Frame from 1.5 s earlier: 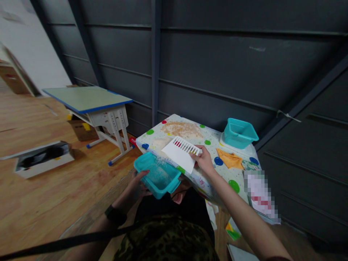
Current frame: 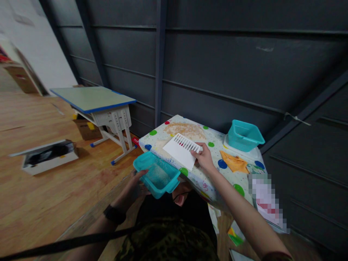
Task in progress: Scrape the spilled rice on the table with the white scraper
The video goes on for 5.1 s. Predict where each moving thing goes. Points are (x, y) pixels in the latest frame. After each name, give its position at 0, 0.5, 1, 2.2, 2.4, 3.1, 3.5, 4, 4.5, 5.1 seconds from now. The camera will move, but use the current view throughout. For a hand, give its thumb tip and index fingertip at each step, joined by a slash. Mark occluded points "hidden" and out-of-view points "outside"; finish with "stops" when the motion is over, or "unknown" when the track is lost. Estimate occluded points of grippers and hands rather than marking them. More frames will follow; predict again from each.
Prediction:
white slotted scraper: (182, 151) (178, 153) (187, 140) (183, 142) (185, 136) (185, 132) (181, 134) (178, 140) (177, 149) (178, 144)
right hand: (189, 151)/(195, 147) (185, 153)/(190, 147) (193, 141)/(198, 137) (190, 144)/(195, 140) (191, 137)/(197, 133) (192, 132)/(193, 126) (189, 135)/(191, 129) (184, 140)/(188, 135) (183, 149)/(189, 144) (185, 144)/(191, 140)

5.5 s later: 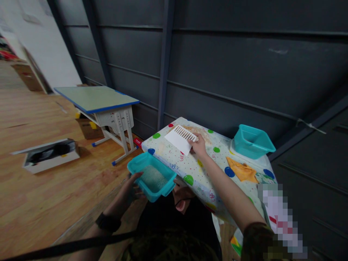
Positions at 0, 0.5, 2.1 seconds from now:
white slotted scraper: (181, 139) (177, 143) (167, 143)
teal plastic tub with white rice: (152, 175) (151, 175) (144, 169)
left hand: (144, 171)/(139, 171) (144, 171)/(139, 170) (136, 168)/(133, 166)
right hand: (187, 140)/(192, 136) (183, 144)/(188, 139) (174, 143)/(179, 138)

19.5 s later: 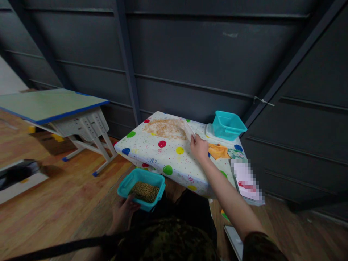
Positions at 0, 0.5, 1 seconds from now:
white slotted scraper: (188, 130) (179, 131) (173, 133)
right hand: (192, 138)/(191, 139) (186, 139)/(185, 137) (181, 141)/(178, 139)

